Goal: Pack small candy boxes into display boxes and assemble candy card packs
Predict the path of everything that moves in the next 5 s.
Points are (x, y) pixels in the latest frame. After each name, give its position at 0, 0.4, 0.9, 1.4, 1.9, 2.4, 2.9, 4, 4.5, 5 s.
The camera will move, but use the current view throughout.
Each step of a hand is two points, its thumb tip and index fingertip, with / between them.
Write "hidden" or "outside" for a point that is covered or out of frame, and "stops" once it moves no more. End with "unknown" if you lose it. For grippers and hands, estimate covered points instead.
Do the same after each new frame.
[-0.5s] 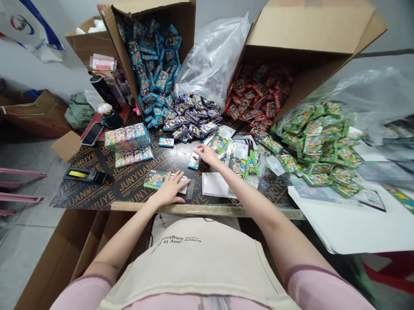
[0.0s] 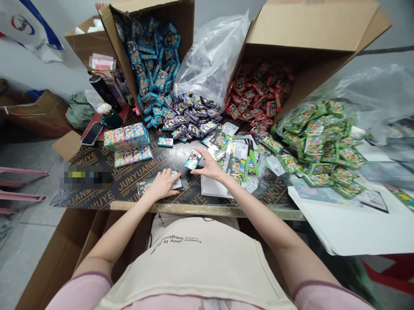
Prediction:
clear printed card sleeve: (162, 183) (165, 180) (171, 177) (173, 176) (173, 172) (165, 182) (162, 179) (168, 184) (172, 179) (166, 179)
blue candy pack: (192, 160) (192, 177) (196, 178) (200, 175) (192, 166) hidden hidden hidden hidden hidden
purple candy pack: hidden hidden hidden hidden hidden (207, 128) (185, 171) (196, 182) (192, 172) hidden
left hand: (177, 191)/(181, 174) (182, 186)/(182, 160) (185, 188)/(181, 155) (186, 188)/(182, 154) (188, 182)/(175, 148) (180, 188)/(181, 162) (187, 167)/(185, 172) (182, 195)/(182, 162) (185, 188)/(176, 156) (183, 183)/(181, 163)
right hand: (191, 171)/(193, 149) (194, 186)/(186, 166) (199, 189)/(191, 171) (207, 186)/(194, 164) (194, 179)/(194, 155) (201, 132)/(209, 117) (194, 164)/(184, 173) (197, 194)/(188, 171) (193, 185)/(196, 156) (209, 150)/(212, 136)

